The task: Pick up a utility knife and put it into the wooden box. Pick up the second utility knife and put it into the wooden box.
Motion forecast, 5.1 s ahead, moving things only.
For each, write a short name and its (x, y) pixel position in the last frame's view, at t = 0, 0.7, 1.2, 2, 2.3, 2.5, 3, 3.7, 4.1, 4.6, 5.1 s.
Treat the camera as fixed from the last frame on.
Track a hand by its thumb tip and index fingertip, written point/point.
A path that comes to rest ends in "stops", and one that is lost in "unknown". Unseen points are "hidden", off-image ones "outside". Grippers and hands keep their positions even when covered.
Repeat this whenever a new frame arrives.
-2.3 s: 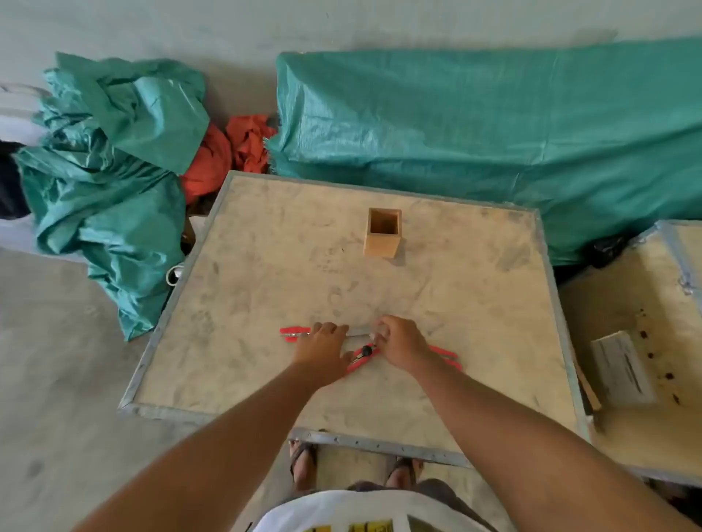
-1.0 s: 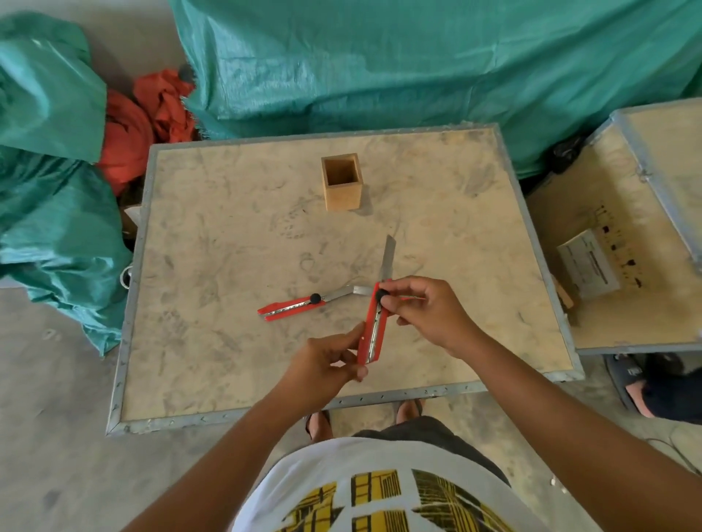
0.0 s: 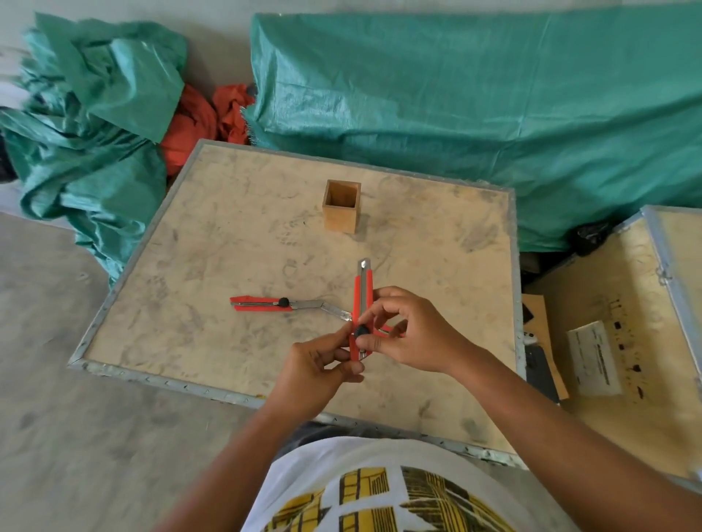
red utility knife: (362, 307) (338, 261) (354, 183) (353, 192) (355, 187) stops
red utility knife: (265, 304) (265, 304) (265, 304) (265, 304) (265, 304) (265, 304) (266, 307) (271, 283) (294, 251) (305, 201) (311, 183)
left hand: (360, 366)/(360, 323) (320, 314)/(328, 269) (332, 219)/(338, 187) (341, 205)/(335, 170) (320, 217)/(314, 194) (284, 267)/(283, 250) (238, 318)/(259, 298) (252, 310)/(260, 284) (264, 292)/(282, 258) (286, 250)/(294, 213) (299, 237)/(304, 197)
right hand: (358, 339)/(358, 322) (319, 285)/(332, 274) (355, 184)/(351, 170) (360, 187)/(355, 177) (352, 210)/(352, 199) (320, 260)/(318, 253) (275, 320)/(287, 301) (284, 264)/(287, 260) (301, 224)/(302, 215) (303, 226)/(302, 215) (308, 216)/(307, 194)

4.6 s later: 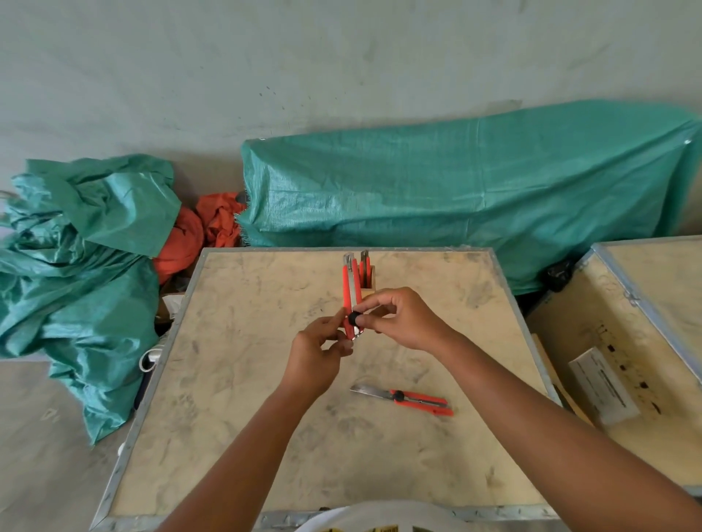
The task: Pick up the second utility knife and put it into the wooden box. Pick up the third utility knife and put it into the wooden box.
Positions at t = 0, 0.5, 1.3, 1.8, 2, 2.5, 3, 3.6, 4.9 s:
red utility knife: (352, 296) (357, 280) (363, 271) (370, 246) (365, 253) (355, 271) stops
red utility knife: (419, 401) (419, 401) (419, 401) (419, 401) (419, 401) (419, 401) (419, 401) (419, 401) (395, 374)
left hand: (345, 344)/(347, 309) (356, 330)/(356, 294) (358, 316)/(359, 283) (355, 276)/(351, 252) (358, 284)/(340, 252) (363, 287)/(353, 266) (360, 296)/(346, 277) (397, 412)/(367, 389) (392, 406)/(389, 381)
right hand: (358, 320)/(354, 309) (364, 310)/(358, 290) (371, 282)/(368, 269) (373, 249)/(371, 237) (368, 257)/(365, 246) (362, 275)/(354, 267) (372, 282)/(363, 273) (405, 371)/(389, 370) (399, 358)/(389, 349)

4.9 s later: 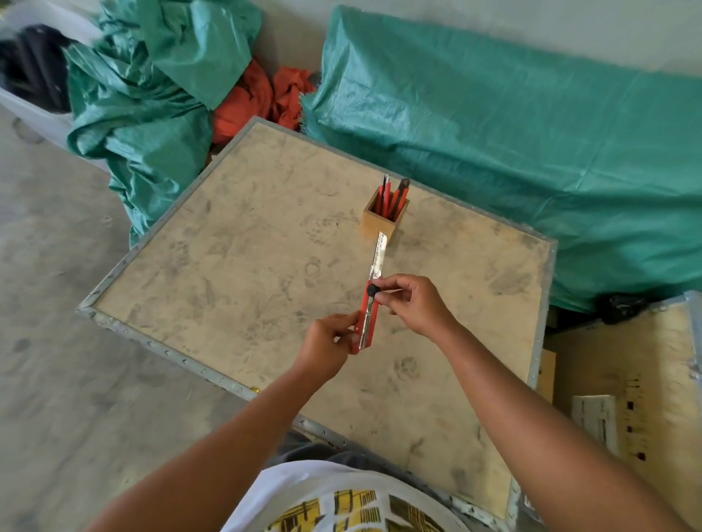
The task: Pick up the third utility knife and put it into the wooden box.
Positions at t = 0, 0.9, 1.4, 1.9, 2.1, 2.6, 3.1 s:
red utility knife: (369, 312) (346, 266) (345, 254) (368, 238) (381, 219) (402, 184) (398, 194)
left hand: (350, 337)/(360, 315) (320, 294)/(335, 273) (316, 278)/(333, 259) (338, 257)/(357, 240) (353, 236)/(371, 220) (376, 199)/(387, 175) (377, 213)/(386, 196)
right hand: (379, 298)/(374, 285) (331, 295)/(341, 281) (330, 282)/(334, 262) (373, 247)/(369, 234) (384, 227)/(384, 212) (407, 194)/(402, 181) (400, 204)/(397, 195)

